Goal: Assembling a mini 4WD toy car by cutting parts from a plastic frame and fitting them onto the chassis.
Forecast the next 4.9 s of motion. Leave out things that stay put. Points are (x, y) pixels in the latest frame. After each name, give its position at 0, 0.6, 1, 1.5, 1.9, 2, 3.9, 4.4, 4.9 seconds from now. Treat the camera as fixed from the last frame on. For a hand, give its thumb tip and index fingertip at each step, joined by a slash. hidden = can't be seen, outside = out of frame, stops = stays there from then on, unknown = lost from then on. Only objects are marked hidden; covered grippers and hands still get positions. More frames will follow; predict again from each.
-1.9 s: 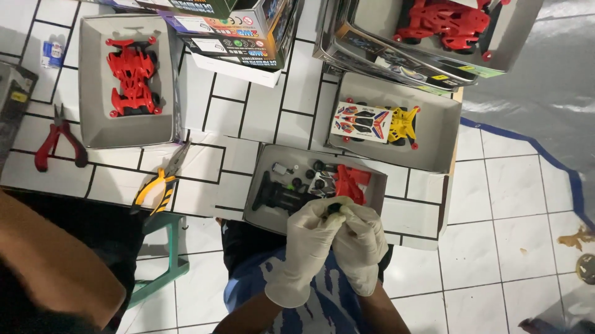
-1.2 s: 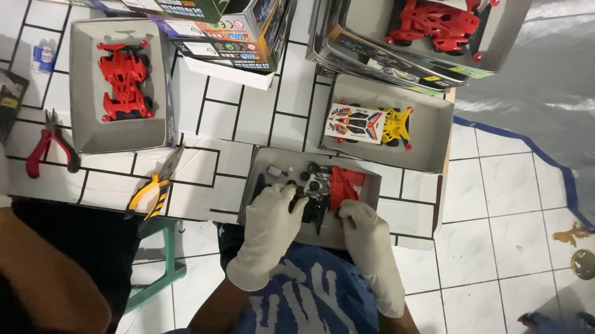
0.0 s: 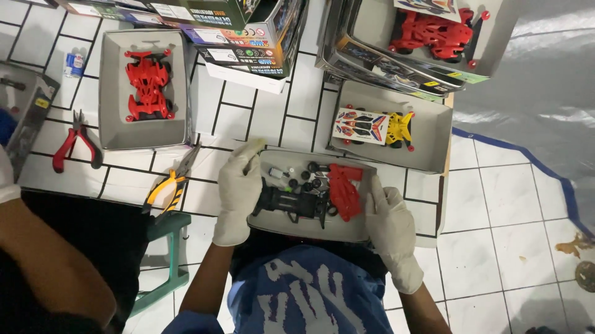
grey box tray of loose car parts: (311, 195) (310, 197) (310, 195) (309, 196) (307, 194) (305, 198) (219, 199) (246, 197) hidden
Mars Adventurer box lid: hidden hidden hidden hidden hidden hidden (436, 238) (314, 198) (296, 201)
left hand: (259, 159)/(261, 142) (262, 159)/(262, 144) (260, 156)/(258, 145) (260, 155)/(261, 145) (225, 170)/(241, 161) (244, 184)/(250, 169) (158, 211)/(165, 204) (202, 193)/(208, 194) (203, 196)/(221, 167)
right hand: (370, 198)/(373, 178) (321, 181)/(316, 172) (252, 178)/(265, 184) (257, 172)/(272, 189) (261, 163)/(271, 179) (250, 172)/(257, 189) (497, 175)/(452, 186) (367, 241)/(375, 224) (374, 228)/(359, 216)

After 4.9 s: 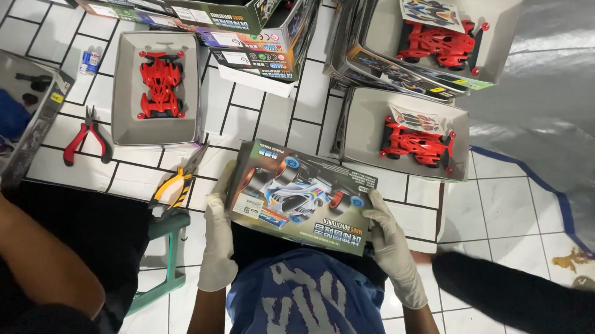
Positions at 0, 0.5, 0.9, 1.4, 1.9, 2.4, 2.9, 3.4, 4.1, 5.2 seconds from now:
Mars Adventurer box lid: (302, 198) (301, 191) (303, 191) (286, 128) (281, 181) (315, 200) (309, 207) (307, 192) (299, 194) (293, 206)
left hand: (214, 188)/(231, 162) (247, 201)/(245, 171) (239, 198)/(236, 165) (201, 187)/(207, 172) (233, 205)/(265, 179) (251, 233)/(257, 206) (259, 225)/(242, 204) (255, 214)/(244, 194) (262, 173)/(246, 146) (246, 153)/(265, 150)
right hand: (377, 228)/(363, 215) (353, 213)/(368, 183) (359, 212)/(359, 198) (448, 195)/(413, 149) (365, 232)/(367, 193) (386, 192)/(372, 187) (363, 226)/(363, 202) (357, 200)/(358, 188) (345, 193)/(355, 182) (357, 193)/(351, 188)

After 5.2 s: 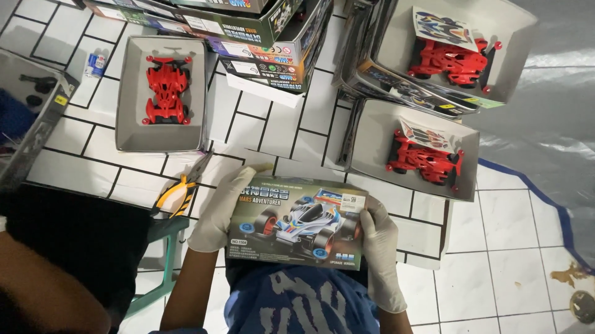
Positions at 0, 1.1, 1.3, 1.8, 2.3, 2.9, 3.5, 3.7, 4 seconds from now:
Mars Adventurer box lid: (297, 223) (334, 269) (329, 274) (339, 278) (334, 270) (391, 259) (425, 265) (470, 267) (508, 235)
grey box tray for red car: (414, 148) (414, 148) (414, 148) (414, 148) (414, 148) (414, 148) (400, 144) (411, 145) (406, 142)
left hand: (253, 169)/(272, 165) (285, 242)/(298, 226) (315, 230)/(323, 197) (327, 225)/(331, 223) (326, 237)/(318, 241) (349, 153)/(342, 166) (344, 148)/(324, 157) (357, 154)/(345, 170) (338, 142)/(329, 158)
right hand: (363, 210)/(356, 203) (391, 238)/(373, 219) (390, 243)/(373, 225) (387, 243)/(365, 228) (384, 230)/(378, 214) (433, 250)/(422, 224) (466, 271)/(474, 219) (515, 273)/(502, 221) (551, 252)/(529, 210)

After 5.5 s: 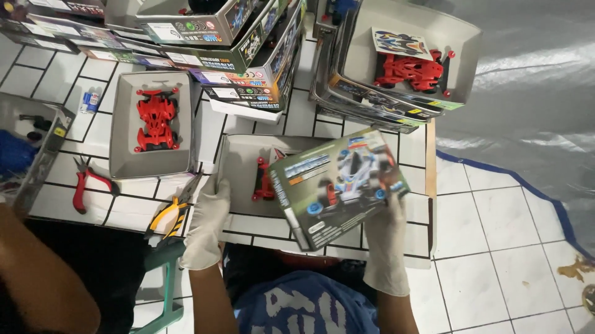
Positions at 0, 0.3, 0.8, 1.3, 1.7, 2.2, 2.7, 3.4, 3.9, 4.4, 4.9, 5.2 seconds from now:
Mars Adventurer box lid: (339, 188) (424, 170) (390, 159) (385, 153) stops
grey box tray for red car: (270, 176) (283, 176) (267, 174) (264, 174) (259, 167) (262, 147) (309, 196) (365, 221) stops
red mini 4WD car: (265, 179) (292, 182) (279, 180) (275, 181) (272, 174) (273, 156) (306, 202) (372, 225) (375, 221) stops
car sticker sheet: hidden (297, 159) (284, 157) (279, 157) (275, 150) (280, 133) (326, 174) (387, 206) (388, 206) (380, 208) (354, 227) (348, 224)
left hand: (235, 179)/(228, 174) (228, 177)/(221, 176) (209, 175)/(204, 173) (205, 174)/(200, 170) (187, 168)/(181, 176) (200, 140)/(198, 149) (256, 210)/(236, 180) (328, 254)/(309, 199) (320, 252)/(295, 195) (246, 176)/(229, 155) (340, 230)/(330, 232) (335, 212)/(323, 197)
right hand: (391, 180)/(388, 168) (458, 187)/(467, 188) (406, 197)/(437, 197) (409, 198)/(443, 193) (313, 196)/(320, 185) (317, 181)/(321, 174) (379, 244)/(375, 228) (423, 254)/(415, 259) (428, 232)/(427, 221) (407, 217)/(399, 207) (379, 231)/(368, 218) (371, 237)/(359, 222)

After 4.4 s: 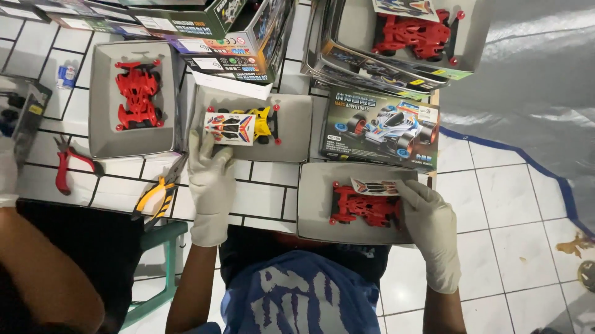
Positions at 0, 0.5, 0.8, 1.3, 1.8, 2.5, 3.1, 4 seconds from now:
red mini 4WD car: (366, 206) (366, 206) (366, 206) (366, 206) (387, 201) (333, 204) (321, 198) (314, 196)
car sticker sheet: (376, 187) (347, 208) (341, 205) (317, 201) (316, 205) (345, 201) (369, 199) (363, 200)
left hand: (233, 156)/(213, 134) (332, 211)/(321, 213) (326, 193)/(314, 177) (295, 192)/(292, 174) (304, 192)/(303, 186) (344, 212)/(337, 197) (329, 202)/(321, 201) (321, 202)/(314, 201)
right hand: (403, 197)/(395, 186) (373, 211)/(361, 198) (365, 218)/(353, 203) (373, 227)/(383, 192) (391, 224)/(404, 188) (337, 223)/(348, 182) (357, 210)/(366, 227) (365, 212)/(366, 211)

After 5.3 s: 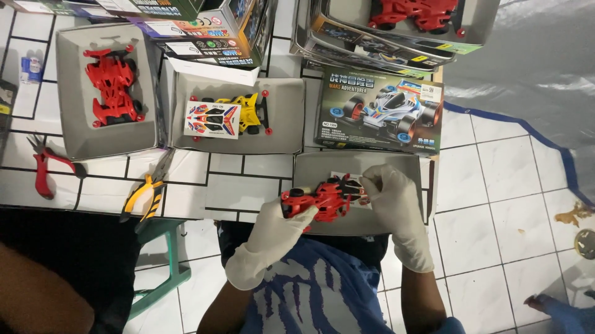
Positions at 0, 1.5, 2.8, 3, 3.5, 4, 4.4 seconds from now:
red mini 4WD car: (316, 201) (322, 206) (326, 195) (326, 196) (327, 193) (338, 185) (335, 203)
left hand: (319, 205)/(311, 208) (315, 213)/(310, 208) (346, 213)/(331, 198) (348, 216)/(333, 197) (346, 217)/(332, 188) (347, 201)/(335, 179) (340, 197)/(332, 186)
right hand: (362, 183)/(366, 179) (351, 188)/(352, 181) (348, 199)/(359, 195) (345, 200)/(361, 198) (352, 195)/(364, 188) (340, 198)/(347, 181) (365, 183)/(356, 196)

